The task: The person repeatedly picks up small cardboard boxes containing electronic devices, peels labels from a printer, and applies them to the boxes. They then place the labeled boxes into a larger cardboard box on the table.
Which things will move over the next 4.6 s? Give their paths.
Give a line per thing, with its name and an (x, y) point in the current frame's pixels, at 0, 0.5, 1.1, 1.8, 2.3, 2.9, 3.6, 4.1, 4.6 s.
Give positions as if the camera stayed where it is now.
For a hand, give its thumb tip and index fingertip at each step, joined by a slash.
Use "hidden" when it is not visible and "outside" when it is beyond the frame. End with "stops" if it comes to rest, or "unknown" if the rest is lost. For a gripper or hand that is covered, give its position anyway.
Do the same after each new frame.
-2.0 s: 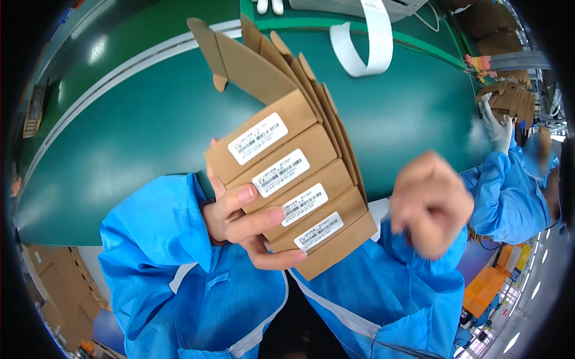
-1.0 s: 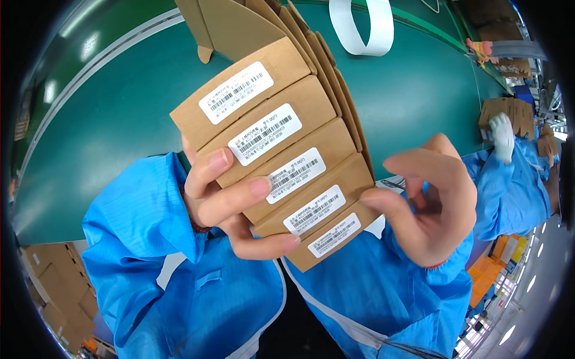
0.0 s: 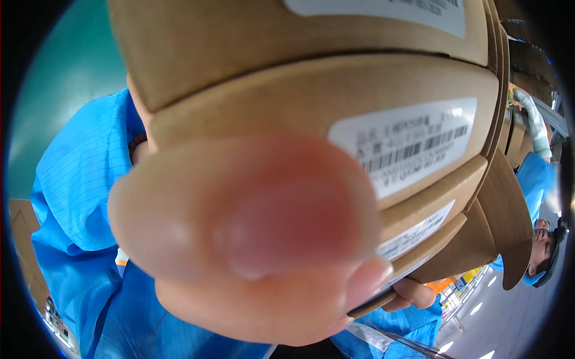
stack of five open cardboard boxes: (341, 117) (331, 128) (456, 222) hidden hidden hidden hidden hidden hidden
stack of four open cardboard boxes: (504, 130) (504, 130) (504, 130) (504, 130) (504, 130) (504, 130) (497, 134) (438, 182) (379, 208)
white barcode label: (368, 285) (361, 289) (370, 288) (335, 59) hidden hidden hidden hidden hidden
left hand: (325, 287)/(337, 321) (311, 279)/(323, 319) (326, 240)/(336, 299) (261, 123)/(274, 58) unknown
right hand: (383, 297)/(385, 270) (374, 310)/(373, 275) (408, 252)/(470, 213) unknown

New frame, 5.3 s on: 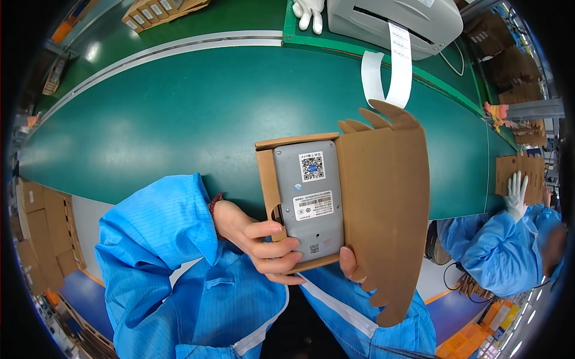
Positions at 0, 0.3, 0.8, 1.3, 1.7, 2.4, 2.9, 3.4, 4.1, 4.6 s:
stack of four open cardboard boxes: (328, 202) (323, 204) (289, 172) (297, 154) (314, 157) (325, 164) (321, 165) (319, 165) (317, 161) (324, 159)
white label backing strip: (399, 74) (399, 74) (399, 74) (396, 83) (415, 81) (397, 69) (397, 69) (397, 69) (404, 80) (420, 67)
white barcode label: hidden hidden hidden (401, 61) (419, 68) (306, 133) (306, 132) (309, 149) (305, 143) (316, 137)
white barcode label: hidden hidden hidden hidden hidden hidden hidden hidden (412, 59) (436, 81)
left hand: (292, 252)/(303, 277) (290, 258)/(299, 285) (283, 244)/(277, 235) (303, 213)/(271, 148) (304, 218)/(290, 164) (304, 214)/(308, 186) (303, 207)/(306, 185) (304, 217)/(300, 183) (302, 214)/(296, 178) (304, 220)/(298, 163)
right hand: (342, 243)/(357, 210) (339, 244)/(356, 212) (429, 116)/(445, 92) (404, 69)/(407, 59) (427, 75)/(430, 75) (327, 125)/(333, 117) (317, 136)/(329, 107) (425, 66)/(429, 53) (419, 65)/(420, 57) (450, 82)/(448, 82)

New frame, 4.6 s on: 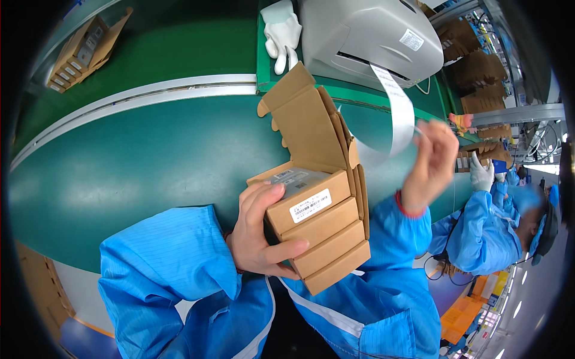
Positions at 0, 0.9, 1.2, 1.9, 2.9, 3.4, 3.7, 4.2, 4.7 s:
white label backing strip: (401, 117) (401, 117) (382, 128) (386, 122) (386, 122) (386, 122) (379, 126) (383, 124) (376, 112)
white barcode label: (311, 206) (307, 205) (308, 198) (301, 195) (308, 196) (299, 196) (302, 193) (305, 187) (302, 184)
white barcode label: (416, 131) (321, 228) (318, 223) (314, 221) (320, 224) (311, 223) (313, 219) (316, 214) (313, 212)
white barcode label: hidden hidden (384, 99) hidden (329, 249) (329, 244) (324, 241) stops
white barcode label: hidden hidden hidden hidden hidden hidden hidden (385, 96) (345, 263)
left hand: (309, 275)/(307, 245) (301, 270)/(303, 241) (312, 264)/(312, 239) (305, 264)/(300, 232) (308, 259)/(274, 176) (299, 256)/(266, 178) (300, 262)/(299, 229) (296, 265)/(303, 236) (299, 260)/(301, 218)
right hand: (429, 130)/(427, 132) (342, 217)/(357, 201) (388, 105)/(392, 90) (401, 165)/(409, 156) (342, 240)/(353, 236) (328, 241)/(361, 219) (387, 110)/(394, 88) (388, 106)/(391, 99) (353, 262)/(361, 256)

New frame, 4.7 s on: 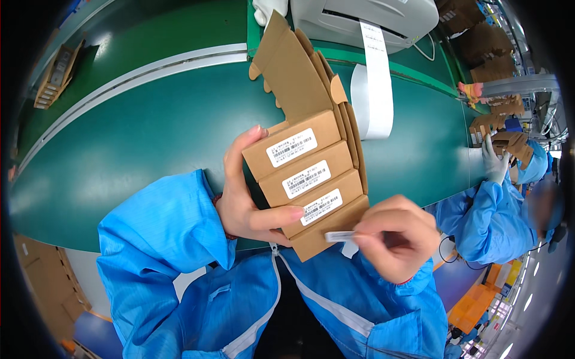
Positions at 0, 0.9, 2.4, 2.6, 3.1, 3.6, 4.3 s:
stack of four open cardboard boxes: (305, 175) (308, 176) (314, 174) (311, 173) (320, 183) (335, 158) (153, 3)
white barcode label: (292, 147) (295, 151) (308, 156) (306, 159) (322, 159) (348, 144) hidden
white barcode label: (306, 179) (310, 184) (320, 187) (318, 191) (332, 196) (358, 172) hidden
white barcode label: (321, 207) (325, 211) (328, 213) (327, 216) (349, 208) (366, 201) hidden
white barcode label: (341, 236) (328, 240) (336, 236) (336, 239) (357, 231) (371, 226) hidden
left hand: (294, 236)/(289, 183) (298, 231)/(279, 147) (297, 224)/(271, 129) (296, 221)/(266, 131) (292, 242)/(298, 184) (316, 244)/(331, 223) (139, 45)/(106, 36)
right hand: (350, 235)/(360, 227) (334, 241)/(347, 226) (364, 257)/(410, 222) (361, 246)/(398, 206) (359, 287)/(380, 272) (378, 116)/(373, 81) outside

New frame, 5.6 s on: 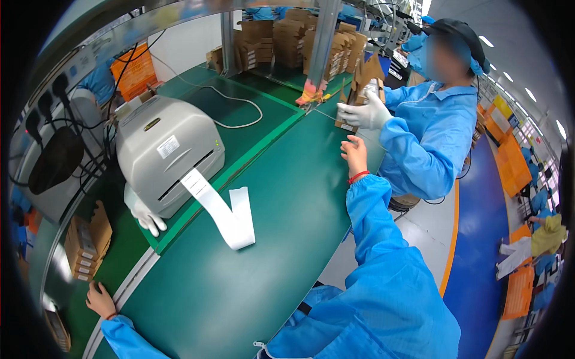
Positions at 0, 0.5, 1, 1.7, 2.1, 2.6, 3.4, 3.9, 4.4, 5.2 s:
stack of five open cardboard boxes: (361, 97) (361, 97) (327, 118) (287, 137) (299, 251) (304, 283) (293, 281) (248, 304) (241, 315) (263, 320)
left hand: (99, 285)/(93, 282) (124, 292)/(117, 285) (157, 297)/(154, 288) (274, 193)/(266, 160) (320, 313)/(347, 324) (325, 315)/(335, 324) (300, 324)/(322, 325) (286, 347)/(284, 333) (269, 340)/(257, 334) (283, 350)/(263, 343)
right hand: (343, 145)/(348, 136) (354, 144)/(359, 140) (363, 117)/(360, 117) (312, 129)/(308, 127) (356, 251)/(359, 234) (337, 294)/(330, 284) (334, 279)/(328, 268) (227, 265)/(247, 268) (185, 245)/(179, 239) (223, 189)/(216, 185)

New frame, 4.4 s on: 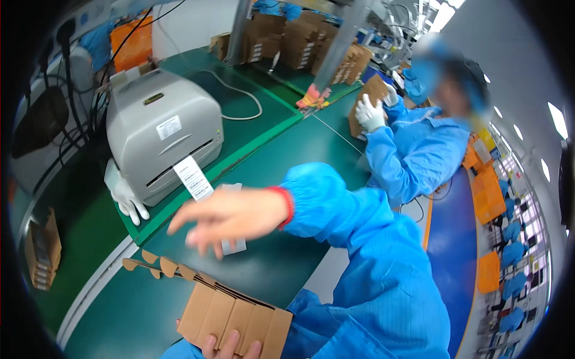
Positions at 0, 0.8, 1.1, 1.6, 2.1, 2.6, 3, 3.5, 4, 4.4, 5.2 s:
stack of five open cardboard boxes: (232, 319) (221, 313) (239, 316) (242, 316) (210, 333) (208, 325) (208, 322) (210, 321) (218, 321) (229, 322) (230, 316)
white label backing strip: (201, 187) (222, 206) (223, 209) (232, 206) (219, 209) stops
white barcode label: hidden (217, 189) (213, 196) (225, 197) (219, 332) (215, 323) (214, 318) (215, 317) (235, 304) (225, 309) (228, 295)
left hand: (264, 347)/(255, 341) (284, 357)/(267, 351) (276, 355)/(266, 349) (271, 356)/(266, 349) (273, 354)/(275, 358) (275, 343)/(275, 349) (276, 345)/(277, 348) (277, 345)/(279, 348) (273, 340)/(278, 344) (270, 344)/(278, 345) (270, 333)/(279, 339)
right hand: (193, 242)/(180, 232) (227, 183)/(221, 177) (229, 190)/(223, 188) (238, 199)/(238, 189) (225, 325)/(220, 313) (225, 312)/(216, 305) (223, 306)/(217, 301) (222, 304)/(216, 300) (220, 291)/(216, 255) (243, 176)/(238, 160) (268, 207)/(268, 210)

